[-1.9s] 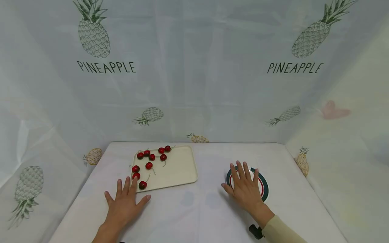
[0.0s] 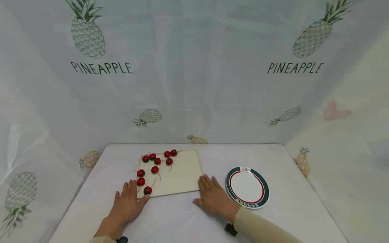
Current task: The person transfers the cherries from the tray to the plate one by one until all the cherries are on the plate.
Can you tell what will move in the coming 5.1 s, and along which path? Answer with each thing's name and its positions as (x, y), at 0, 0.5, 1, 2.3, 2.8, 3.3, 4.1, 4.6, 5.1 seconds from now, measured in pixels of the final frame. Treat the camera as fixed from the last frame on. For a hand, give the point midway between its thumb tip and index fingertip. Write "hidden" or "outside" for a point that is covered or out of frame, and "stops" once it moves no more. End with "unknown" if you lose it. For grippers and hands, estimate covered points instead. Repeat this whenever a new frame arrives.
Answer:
cream rectangular tray: (170, 173) (180, 180) (189, 186) stops
red cherry: (140, 182) (151, 186) (158, 192) stops
red cherry: (140, 173) (151, 177) (159, 182) stops
dark red cherry: (148, 190) (157, 196) (165, 203) stops
left hand: (140, 191) (150, 197) (157, 204) stops
right hand: (197, 193) (209, 206) (219, 216) (226, 207) (259, 181) (274, 180) (270, 184) (269, 186) (266, 186)

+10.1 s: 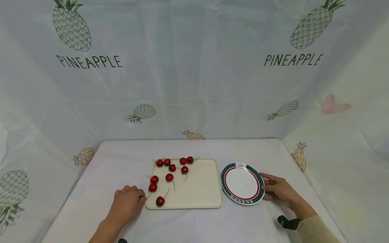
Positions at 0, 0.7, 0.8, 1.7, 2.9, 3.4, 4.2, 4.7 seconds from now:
red cherry: (153, 188) (156, 192) (156, 191) (203, 169) (238, 170) stops
left hand: (143, 203) (141, 196) (141, 195) (190, 170) (227, 171) (230, 171) (230, 173) (228, 170)

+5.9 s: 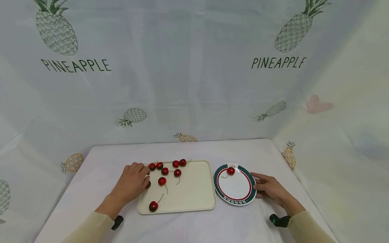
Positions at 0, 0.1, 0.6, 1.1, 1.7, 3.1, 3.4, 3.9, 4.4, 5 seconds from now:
red cherry: (148, 184) (148, 184) (148, 184) (147, 184) (148, 181) (198, 167) (214, 168) (230, 173) (236, 176) (234, 177)
left hand: (147, 179) (142, 179) (133, 183) (136, 184) (135, 182) (186, 168) (204, 167) (221, 170) (227, 172) (227, 174)

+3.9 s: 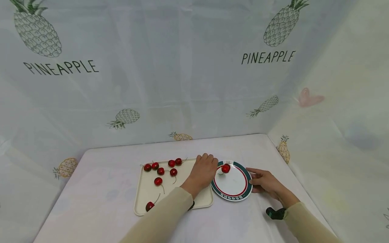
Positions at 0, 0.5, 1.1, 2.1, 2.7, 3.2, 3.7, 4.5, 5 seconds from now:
left hand: (216, 168) (222, 169) (222, 171) (220, 171) (190, 169) (166, 185) (161, 197) (149, 199) (145, 201)

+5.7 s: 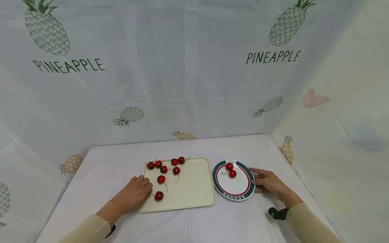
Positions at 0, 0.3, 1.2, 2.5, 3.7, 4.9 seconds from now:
dark red cherry: (159, 196) (162, 192) (178, 181) (222, 174) (227, 173) (226, 172)
left hand: (148, 196) (150, 194) (165, 184) (212, 175) (218, 173) (212, 171)

